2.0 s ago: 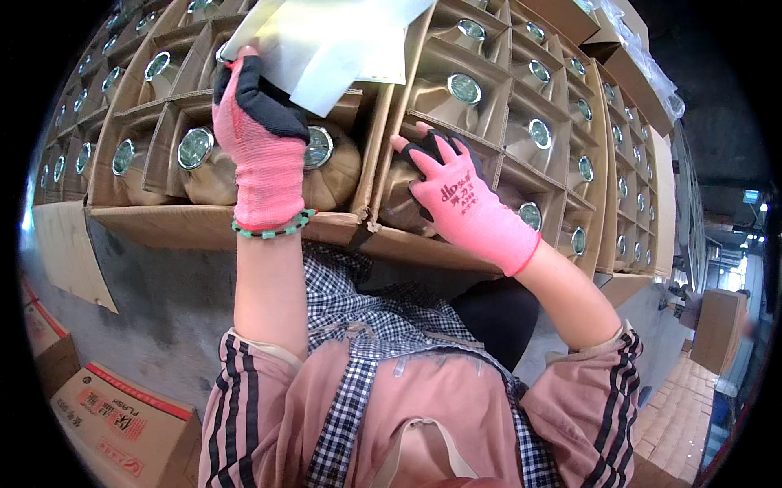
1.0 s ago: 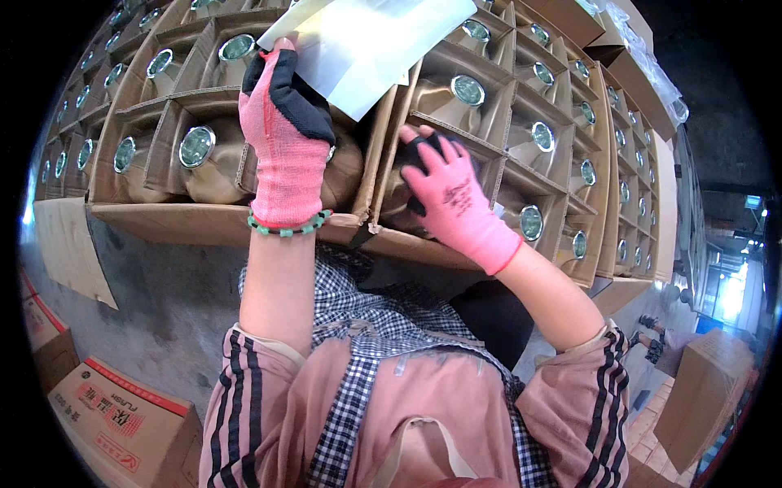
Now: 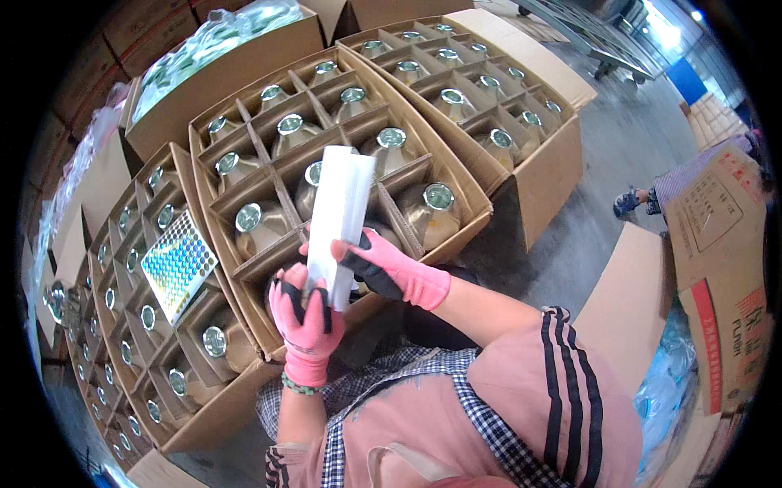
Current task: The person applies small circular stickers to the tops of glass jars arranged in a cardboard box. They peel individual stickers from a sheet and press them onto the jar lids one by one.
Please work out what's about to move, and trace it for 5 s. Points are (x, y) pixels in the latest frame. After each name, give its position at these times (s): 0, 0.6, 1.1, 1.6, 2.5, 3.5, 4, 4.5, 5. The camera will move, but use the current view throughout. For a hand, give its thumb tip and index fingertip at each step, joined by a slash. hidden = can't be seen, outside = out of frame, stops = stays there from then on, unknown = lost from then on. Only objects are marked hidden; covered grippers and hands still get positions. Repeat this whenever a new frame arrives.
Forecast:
empty white sticker backing sheet: (338, 222) (321, 300) (371, 287) (478, 176) hidden hidden hidden hidden hidden
sheet of round gold stickers: (178, 265) (178, 265) (178, 265) (178, 265) (178, 265) (186, 253) (207, 233) (348, 316) (351, 324)
left hand: (321, 300)/(319, 282) (332, 306)/(324, 283) (354, 310)/(351, 295) (310, 281)/(303, 267) (320, 279)/(313, 265) (169, 286)/(146, 290) (230, 267)/(211, 245) (347, 354)/(314, 312) (322, 356)/(304, 317)
right hand: (332, 245)/(311, 234) (341, 325)/(331, 291) (380, 307)/(380, 283) (491, 188)/(497, 181) (426, 252)/(438, 235) (421, 242)/(426, 224) (412, 261)/(397, 231) (356, 326)/(356, 304) (372, 325)/(339, 307)

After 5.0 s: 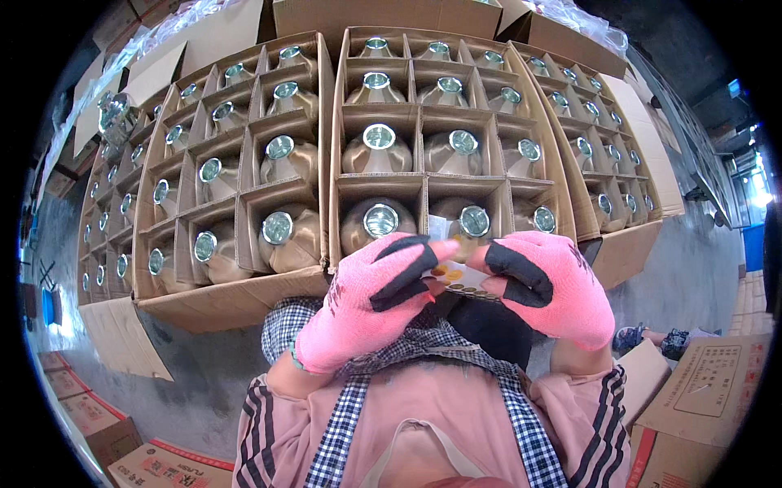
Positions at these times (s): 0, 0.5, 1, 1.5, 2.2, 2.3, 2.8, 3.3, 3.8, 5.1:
sheet of round gold stickers: (458, 278) (449, 269) (439, 267) (436, 271) (484, 279) (486, 281) (480, 268) (460, 256) stops
left hand: (427, 293)/(450, 248) (420, 280)/(431, 258) (430, 282)/(425, 263) (438, 281)/(432, 270) (441, 255)/(438, 250) (446, 258)/(444, 252) (448, 252)/(446, 247) (448, 250)/(446, 240) (442, 231)/(443, 230) (446, 229)/(448, 229)
right hand: (496, 287)/(481, 256) (484, 286)/(478, 263) (474, 283)/(473, 263) (472, 289)/(462, 272) (525, 167)/(526, 160) (518, 169)/(519, 162) (517, 154)/(524, 136) (476, 245)/(476, 228) (474, 233)/(468, 217) (466, 229)/(469, 216)

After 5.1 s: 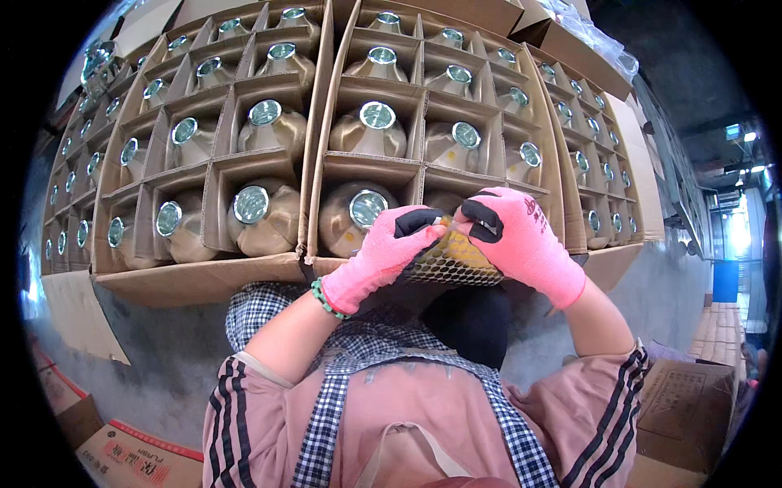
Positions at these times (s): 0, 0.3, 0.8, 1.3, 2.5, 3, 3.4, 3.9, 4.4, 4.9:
sheet of round gold stickers: (450, 256) (445, 258) (467, 263) (467, 265) (491, 281) (488, 284) (482, 287) (488, 282) (483, 293) (470, 300)
left hand: (442, 228)/(442, 227) (438, 230)/(441, 225) (446, 238)/(452, 227) (451, 240)/(456, 232) (440, 283)/(459, 249) (443, 285)/(443, 265) (443, 292)/(454, 263) (425, 285)/(436, 265) (439, 302)/(447, 276) (429, 303)/(439, 288)
right hand: (466, 231)/(470, 218) (460, 230)/(459, 218) (374, 142)/(374, 130) (366, 139)/(358, 122) (518, 286)/(518, 258) (516, 288)/(523, 256) (517, 295)/(522, 266) (508, 300)/(522, 279) (507, 316)/(513, 294) (492, 322)/(495, 296)

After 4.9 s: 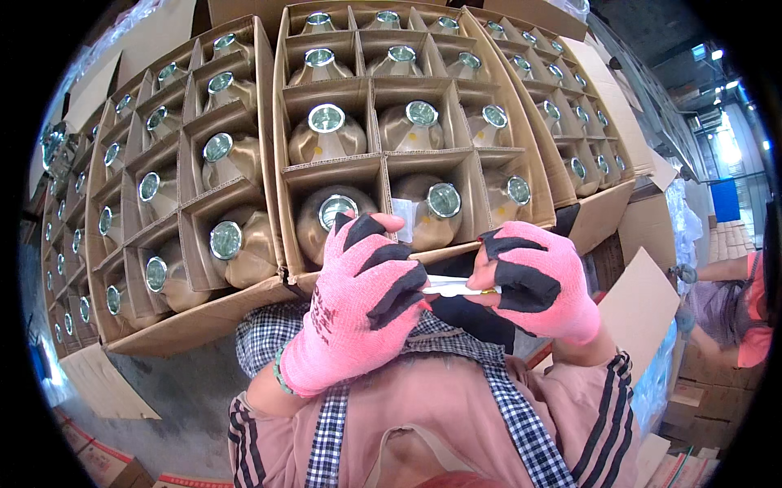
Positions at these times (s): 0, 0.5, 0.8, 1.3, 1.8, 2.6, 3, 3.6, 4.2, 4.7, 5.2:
sheet of round gold stickers: (452, 287) (454, 279) (454, 281) (452, 265) (465, 266) (466, 269) (460, 273) (447, 279) (448, 268) (454, 255) (456, 266)
left hand: (411, 298)/(415, 282) (418, 295)/(418, 273) (420, 289)/(416, 276) (416, 287)/(407, 245) (406, 284)/(408, 264) (406, 284)/(405, 267) (412, 289)/(415, 269) (421, 295)/(419, 275) (409, 275)/(404, 254) (406, 265)/(400, 249) (412, 273)/(404, 254)
right hand: (482, 303)/(477, 277) (476, 291)/(478, 269) (477, 290)/(483, 275) (505, 277)/(510, 262) (502, 272)/(505, 254) (500, 281)/(502, 257) (509, 278)/(508, 256) (470, 284)/(464, 269) (480, 276)/(487, 254) (494, 246)/(499, 223) (502, 247)/(502, 227)

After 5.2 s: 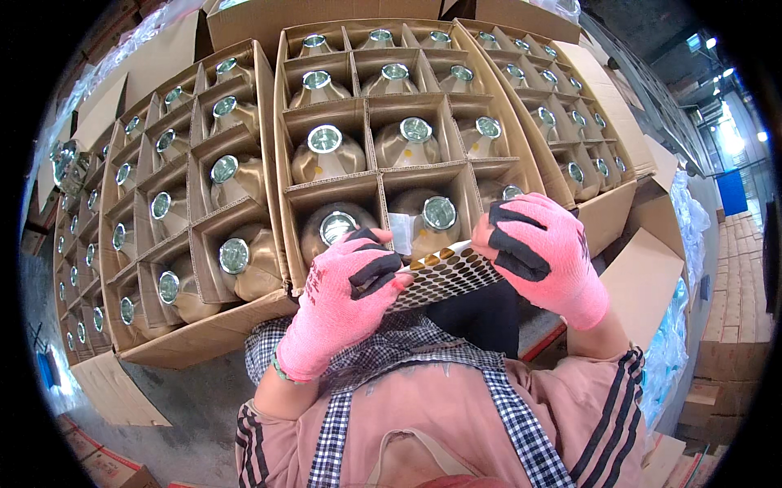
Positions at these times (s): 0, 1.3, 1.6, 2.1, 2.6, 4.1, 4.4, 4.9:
sheet of round gold stickers: (446, 276) (433, 272) (434, 277) (438, 272) (426, 272) (323, 294) (321, 301) (332, 305)
left hand: (406, 283)/(398, 265) (407, 257)/(406, 248) (416, 248)/(409, 239) (419, 236)/(414, 229) (416, 245)/(407, 233) (298, 270)/(305, 254) (297, 286)/(297, 265) (306, 309)/(305, 298)
right hand: (490, 255)/(486, 235) (455, 87)/(444, 78) (459, 82)/(447, 76) (480, 139)/(472, 114) (474, 219)/(464, 200) (337, 223)/(323, 199) (332, 242)/(321, 220) (363, 259)/(346, 236)

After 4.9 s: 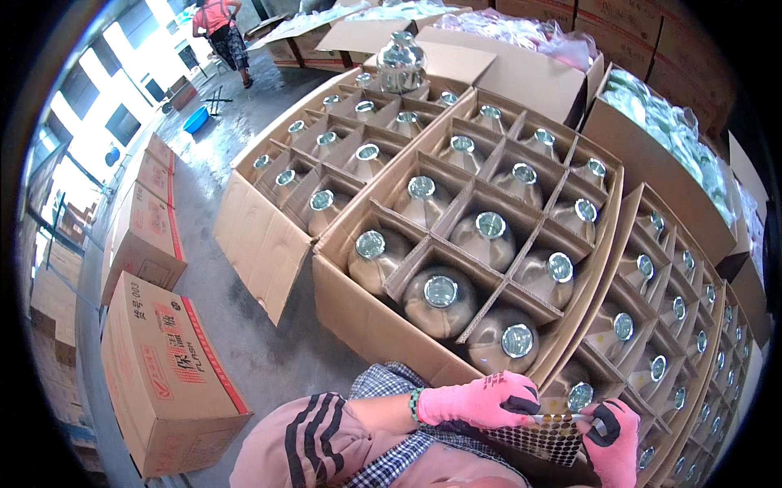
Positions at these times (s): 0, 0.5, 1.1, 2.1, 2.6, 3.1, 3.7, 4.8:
sheet of round gold stickers: (540, 437) (567, 430) (552, 426) (555, 433) (553, 436) (552, 440) (551, 426) (559, 421)
left hand: (525, 424)/(528, 414) (529, 434)/(537, 423) (522, 428)/(536, 417) (533, 424)/(535, 415) (532, 425)/(536, 417) (538, 429)/(543, 420) (532, 418)/(536, 410) (543, 404)/(539, 400)
right hand: (581, 431)/(592, 413) (580, 447)/(597, 430) (570, 436)/(582, 419) (660, 314)/(664, 298) (664, 305)/(668, 288) (681, 297)/(692, 286) (572, 426)/(580, 411) (620, 266)/(627, 249)

